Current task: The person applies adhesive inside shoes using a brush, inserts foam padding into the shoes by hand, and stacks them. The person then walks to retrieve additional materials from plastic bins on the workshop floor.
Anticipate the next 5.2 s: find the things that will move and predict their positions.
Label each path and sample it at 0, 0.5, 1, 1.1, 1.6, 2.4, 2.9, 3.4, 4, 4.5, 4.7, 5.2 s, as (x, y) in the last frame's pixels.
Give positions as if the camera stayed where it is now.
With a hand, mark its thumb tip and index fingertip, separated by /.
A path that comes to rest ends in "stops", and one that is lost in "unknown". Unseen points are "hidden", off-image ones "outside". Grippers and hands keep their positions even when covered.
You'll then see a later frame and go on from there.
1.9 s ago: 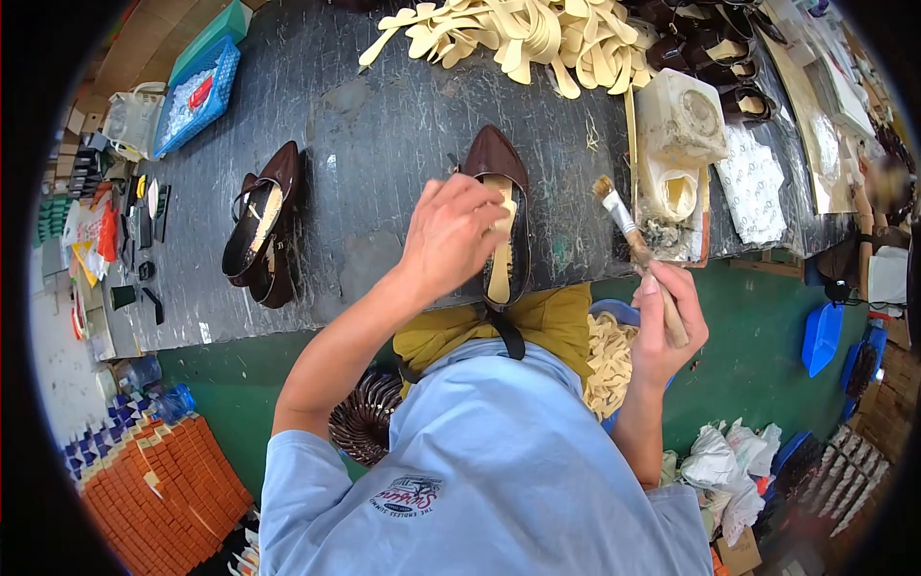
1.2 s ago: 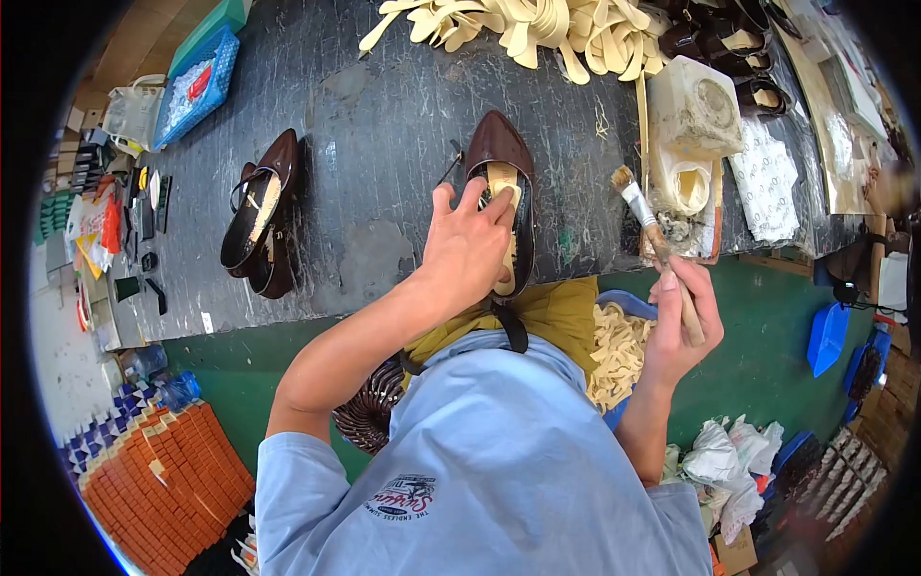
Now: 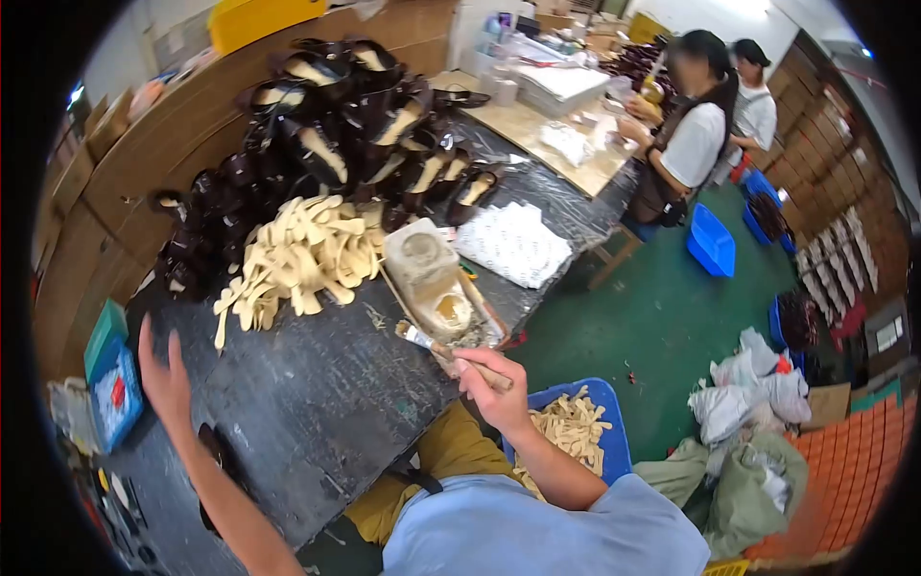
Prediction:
wooden-handled glue brush: (449, 356) (443, 329) (482, 340) (470, 342) (483, 325) (469, 343) (472, 337) (489, 319) (472, 297) (440, 346) (376, 416) (368, 443)
dark brown pointed shoe: (216, 458) (225, 475) (339, 421) (355, 415) stops
left hand: (169, 336)/(147, 317) (209, 492)/(203, 487) (324, 441)/(313, 431) (340, 432)/(336, 434) (331, 440)/(316, 426) (344, 422)/(341, 418) (315, 481)/(311, 480) (349, 527)/(339, 519) (402, 476)/(329, 435) stops
right hand: (461, 366)/(453, 357) (448, 345)/(445, 327) (476, 339)/(477, 336) (476, 339)/(476, 338) (495, 327)/(492, 317) (481, 343)/(478, 334) (488, 338)/(484, 329) (496, 317)/(496, 311) (467, 285)/(473, 293) (459, 319)/(451, 327) (384, 416)/(380, 408) (378, 447)/(371, 441)

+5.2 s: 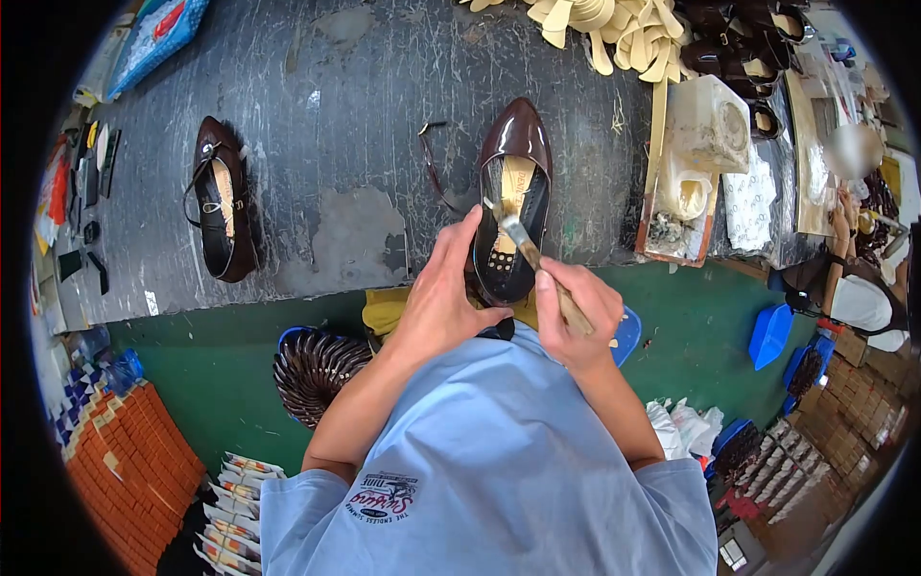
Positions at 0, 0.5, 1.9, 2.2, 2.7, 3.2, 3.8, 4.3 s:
wooden-handled glue brush: (535, 259) (540, 255) (548, 277) (557, 291) (680, 282) (674, 268) (664, 268) (666, 264)
cream foam pad: hidden hidden hidden hidden hidden (525, 188) (519, 228) (516, 220)
left hand: (504, 312)/(475, 205) (503, 311)/(474, 203) (513, 311)/(480, 211) (508, 316)/(473, 202) (560, 17)/(556, 7) (515, 259)/(524, 249) (509, 248)/(517, 217) (496, 271)/(518, 203)
right hand: (542, 274)/(546, 263) (528, 260)/(528, 262) (545, 299)/(548, 289) (560, 319)/(560, 302) (672, 310)/(686, 297) (671, 295)/(682, 279) (664, 293)/(674, 279) (665, 288)/(674, 274)

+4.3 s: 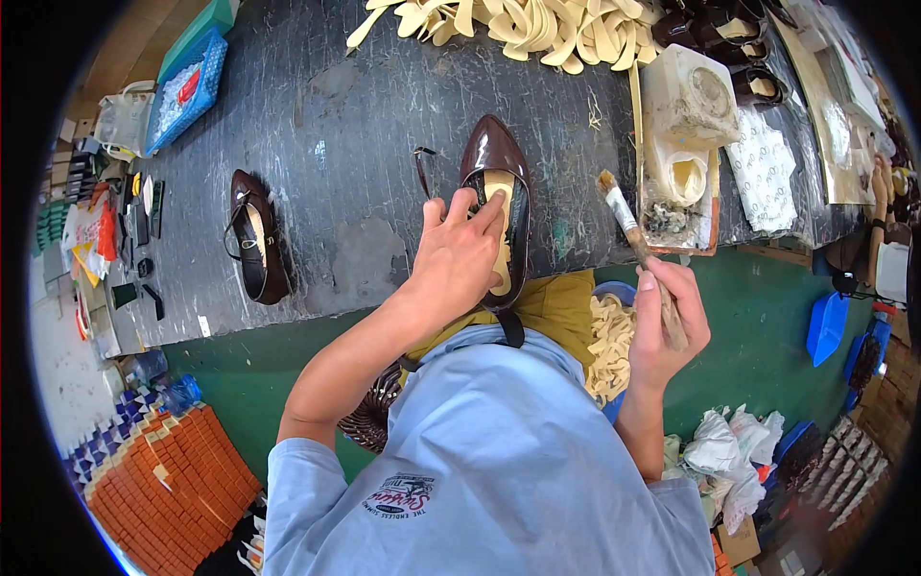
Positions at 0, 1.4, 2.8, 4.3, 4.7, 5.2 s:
wooden-handled glue brush: (640, 252) (676, 256) (729, 226) (492, 217) (508, 269) (499, 255)
dark brown pointed shoe: (258, 238) (258, 238) (483, 201) stops
left hand: (487, 280)/(497, 214) outside (414, 194)/(407, 186) (492, 309)/(444, 223) stops
right hand: (645, 278)/(650, 261) (684, 284)/(687, 267) (743, 244)/(745, 232) (493, 234)/(495, 211) (509, 268)/(511, 266) (501, 268)/(486, 261)

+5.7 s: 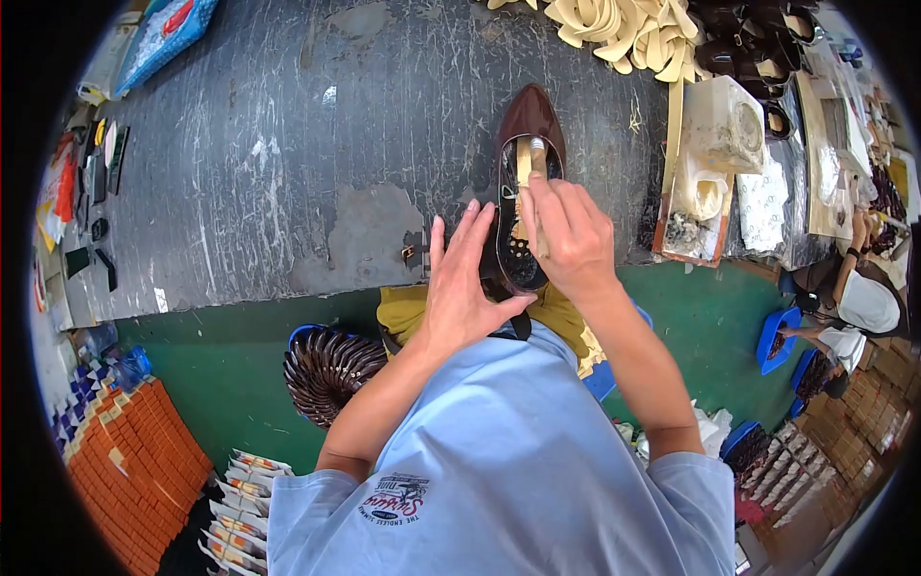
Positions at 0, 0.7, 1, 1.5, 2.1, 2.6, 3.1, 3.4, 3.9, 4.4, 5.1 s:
wooden-handled glue brush: (538, 194) (563, 290) (544, 274) (692, 267) (683, 255) (675, 260) (670, 259) (670, 257) (677, 252) (678, 253) (697, 245)
cream foam pad: hidden hidden hidden outside (544, 159) (528, 198) (533, 219) (524, 209) (531, 206) stops
right hand: (529, 197)/(536, 179) (560, 287)/(565, 279) (544, 306)/(533, 285) (684, 299)/(699, 284) (680, 286)/(691, 271) (672, 285)/(682, 270) (668, 281)/(677, 266) (670, 283)/(678, 268) (677, 279)/(686, 263) (678, 280)/(685, 266) (695, 271)/(701, 259)

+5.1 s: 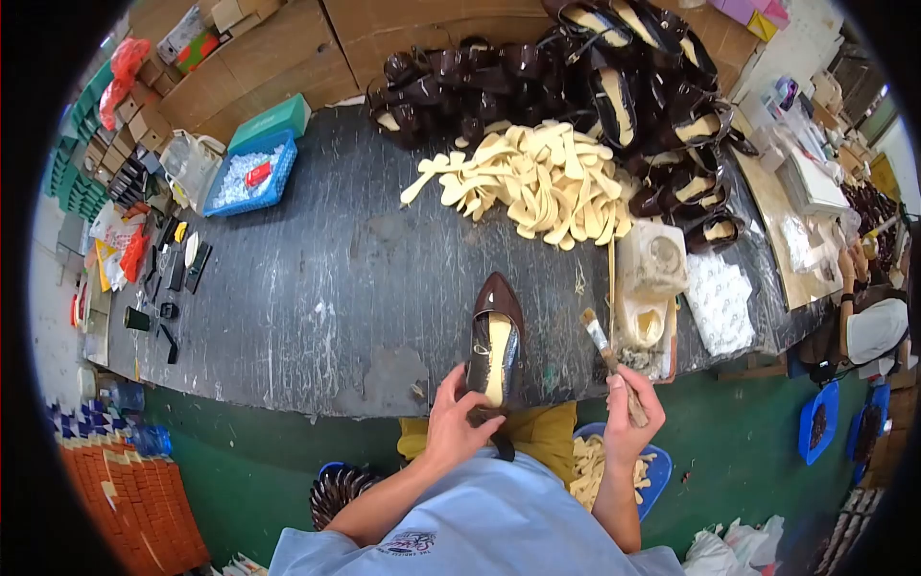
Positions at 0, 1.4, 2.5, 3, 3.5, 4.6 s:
wooden-handled glue brush: (613, 363) hidden hidden hidden hidden (682, 369)
blue plastic bin: (343, 492) (361, 541) (362, 518) stops
nested stack of brown shoes: hidden (361, 509) hidden hidden hidden (350, 300)
left hand: (499, 416)/(484, 396) (413, 545)/(422, 556) unknown
right hand: (616, 382)/(619, 372) (548, 326)/(551, 309) unknown

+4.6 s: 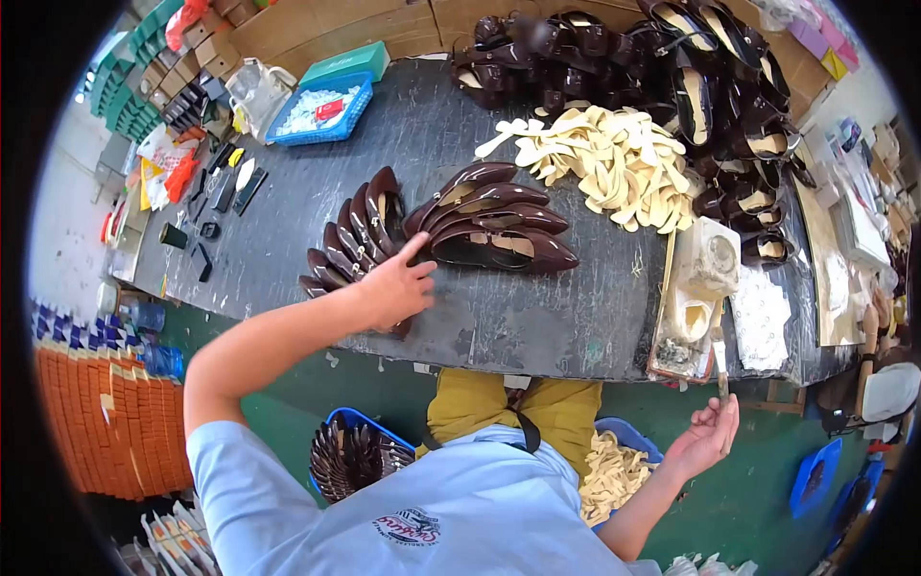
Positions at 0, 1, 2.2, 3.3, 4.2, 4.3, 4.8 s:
wooden-handled glue brush: (721, 367) (715, 364) (732, 338) (587, 353) (585, 332) (588, 311) (592, 332)
dark brown pointed shoe: (504, 251) (569, 322) (572, 322) (576, 324) stops
left hand: (406, 313)/(425, 294) (544, 303)/(538, 306) (545, 399)/(554, 324) stops
right hand: (733, 406)/(734, 392) (726, 374)/(725, 363) (744, 325)/(736, 333) (587, 358)/(591, 351) (587, 351)/(580, 337) (586, 344)/(581, 326) (589, 329)/(594, 325)

